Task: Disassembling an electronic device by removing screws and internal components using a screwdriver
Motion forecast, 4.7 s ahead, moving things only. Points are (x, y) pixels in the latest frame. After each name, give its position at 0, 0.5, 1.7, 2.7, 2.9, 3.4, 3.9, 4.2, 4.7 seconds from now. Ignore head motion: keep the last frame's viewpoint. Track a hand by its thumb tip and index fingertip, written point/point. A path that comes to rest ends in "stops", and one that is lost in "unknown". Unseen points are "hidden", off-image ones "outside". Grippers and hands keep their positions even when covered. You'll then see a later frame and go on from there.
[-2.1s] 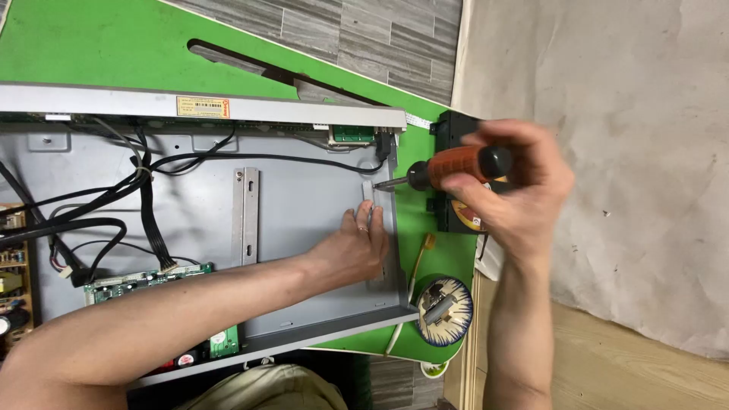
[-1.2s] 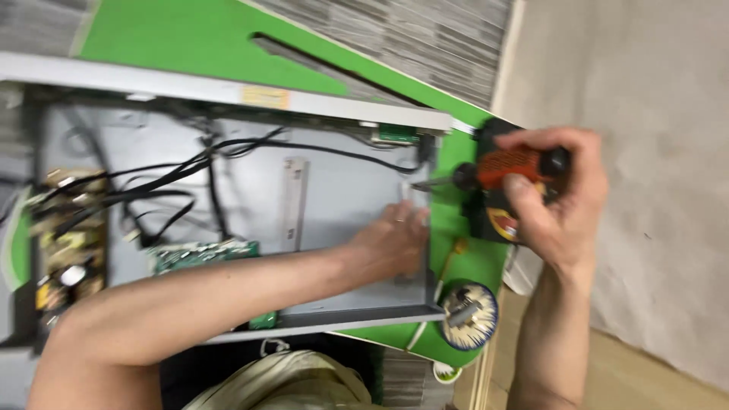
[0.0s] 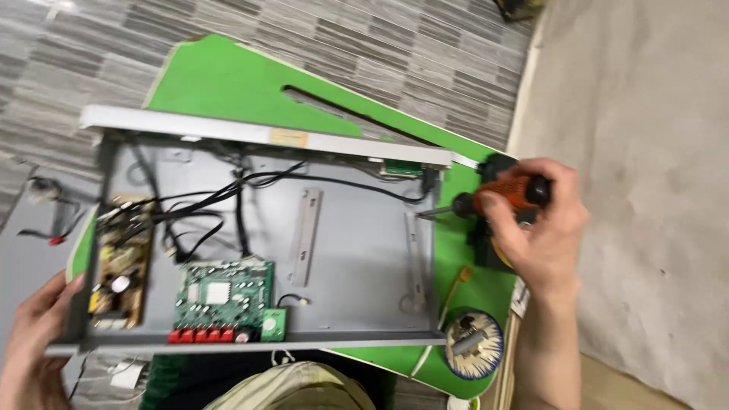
orange and black screwdriver: (487, 199) (475, 195) (489, 199) (482, 192) (493, 207) (464, 238) (459, 245) (462, 247) (465, 253)
slotted metal bracket: (416, 260) (416, 260) (410, 255) (401, 284) (403, 282) (411, 269) (409, 271) stops
right hand: (490, 192)/(524, 169) (474, 187)/(506, 159) (577, 184)/(544, 184) (571, 196)/(526, 166) (616, 214)/(548, 198) (440, 227)/(434, 213) (437, 226)/(432, 225) (439, 229)/(435, 225) (443, 233)/(437, 230)

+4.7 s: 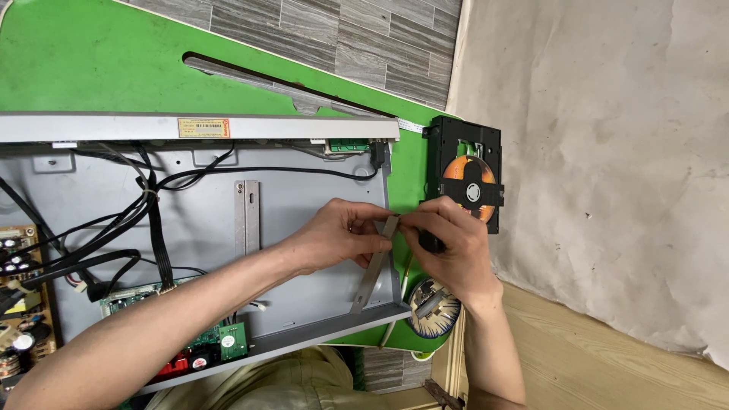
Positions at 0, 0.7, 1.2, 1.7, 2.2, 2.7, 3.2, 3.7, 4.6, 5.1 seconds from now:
orange and black screwdriver: (431, 241) (432, 246) (455, 273) (471, 294) (517, 288) (510, 251) (442, 284) (436, 276) stops
slotted metal bracket: (375, 264) (376, 268) (365, 259) (355, 247) (368, 236) (369, 233) (370, 232) (372, 224) (377, 213) (375, 221)
left hand: (390, 247)/(398, 223) (392, 249)/(398, 227) (370, 237)/(372, 217) (353, 227)/(356, 200) (362, 213)/(373, 185) (365, 215)/(368, 183) (347, 191)/(354, 180) (343, 176)/(338, 180) (363, 223)/(373, 213) (366, 230)/(376, 216)
right hand: (406, 222)/(401, 222) (406, 231)/(405, 229) (433, 268)/(432, 261) (456, 289)/(453, 285) (505, 236)/(507, 233) (485, 243)/(493, 233) (363, 288)/(355, 256) (362, 277)/(357, 245) (370, 265)/(364, 244) (373, 271)/(370, 259)

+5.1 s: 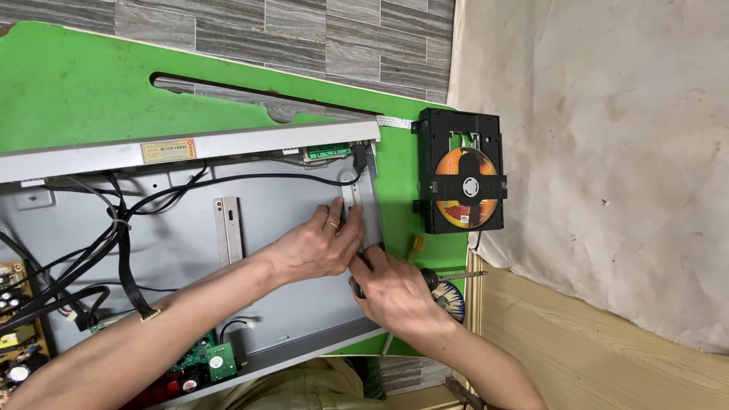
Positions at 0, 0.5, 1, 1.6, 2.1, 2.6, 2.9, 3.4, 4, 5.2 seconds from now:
orange and black screwdriver: (427, 279) (426, 284) (431, 282) (381, 286) (410, 277) (612, 317) (555, 293) (539, 273) hidden hidden
slotted metal bracket: (357, 228) (355, 228) (364, 228) (364, 223) (353, 219) (363, 244) (363, 244) (363, 244) (363, 244) hidden
black disc drive with orange disc: (461, 171) (461, 171) (461, 171) (461, 171) (461, 171) (461, 171) (464, 173) (471, 172) (431, 94) (373, 204)
left hand: (347, 238)/(358, 222) (348, 248)/(360, 230) (344, 226)/(359, 215) (316, 172)/(317, 185) (319, 186)/(323, 183) (378, 196)/(378, 177) (447, 184)/(426, 143) (468, 177)/(452, 168) (149, 132)/(84, 170) (255, 270)/(269, 229)
right hand: (361, 279)/(356, 267) (365, 302)/(357, 275) (369, 290)/(357, 262) (371, 280)/(364, 251) (357, 268)/(350, 246) (582, 261)/(581, 242) (522, 224)/(525, 214) (509, 221)/(512, 208) (589, 155)/(583, 169) (449, 180)/(417, 152)

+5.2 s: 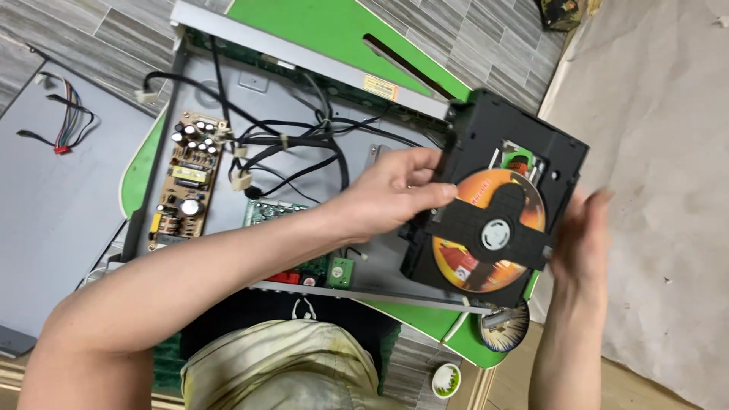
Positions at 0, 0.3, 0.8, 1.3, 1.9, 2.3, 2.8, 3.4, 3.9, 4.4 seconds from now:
slotted metal bracket: (377, 156) (377, 156) (371, 194) (374, 194) (382, 194) (370, 208) (365, 204) (367, 196) stops
black disc drive with orange disc: (497, 199) (491, 210) (487, 222) (477, 223) (478, 221) (477, 220) (469, 221) (444, 224) (442, 218) (442, 213)
left hand: (456, 190)/(464, 168) (444, 191)/(452, 185) (350, 246)/(373, 177) (363, 205)/(374, 193) (403, 198)/(383, 214) (385, 184)/(383, 193) (359, 169)/(366, 182) (333, 222)/(343, 214) stops
right hand: (599, 188)/(556, 168) (542, 213)/(534, 215) (524, 213)/(507, 208) (510, 215)/(494, 210) (497, 214)/(483, 202) (498, 216)/(481, 198) (492, 215)/(473, 203) (475, 215)/(466, 213) (474, 209)/(467, 211) (471, 203)/(465, 207)

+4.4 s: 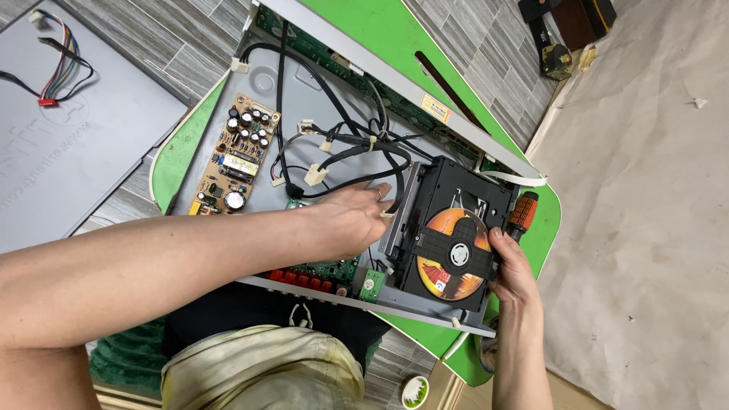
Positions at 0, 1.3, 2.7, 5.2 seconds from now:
orange and black screwdriver: (518, 224) (518, 224) (518, 224) (589, 235)
slotted metal bracket: (400, 210) (398, 208) (416, 202) (406, 207)
black disc drive with orange disc: (456, 235) (458, 230) (561, 262) (549, 251)
left hand: (366, 228)/(372, 223) (368, 228)/(374, 224) (419, 235)/(436, 225) (257, 230)/(250, 186)
right hand: (491, 230)/(482, 232) (490, 226)/(479, 230) (596, 267)/(576, 262) (540, 203)/(541, 191)

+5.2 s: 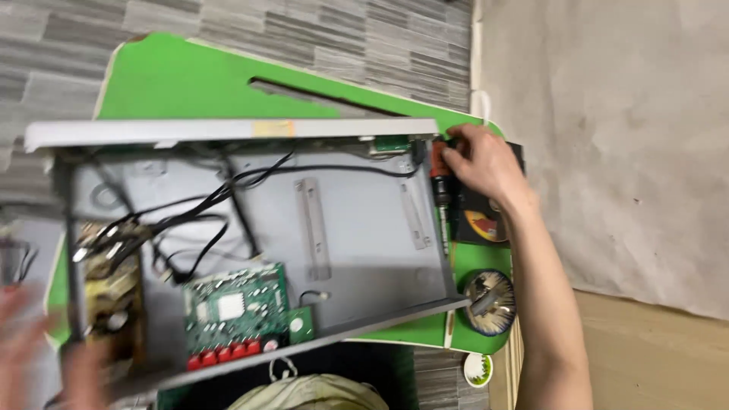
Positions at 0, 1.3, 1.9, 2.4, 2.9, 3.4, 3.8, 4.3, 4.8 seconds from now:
orange and black screwdriver: (441, 188) (529, 170) (330, 141) (323, 142) (318, 154) (320, 152) (304, 142) (308, 142) (320, 123)
left hand: (132, 347)/(98, 314) (373, 343)/(331, 276) (384, 331)/(333, 268) (383, 330)/(331, 267) (383, 330)/(331, 267) (387, 329)/(333, 267) (387, 335)/(333, 266) (384, 331)/(336, 269) (381, 328)/(332, 264)
right hand: (449, 151)/(449, 135) (560, 148)/(565, 132) (334, 109)/(350, 93) (326, 112)/(340, 97) (320, 140)/(326, 118) (308, 103)/(333, 106) (295, 132)/(302, 107) (286, 125)/(284, 105) (333, 108)/(303, 86)

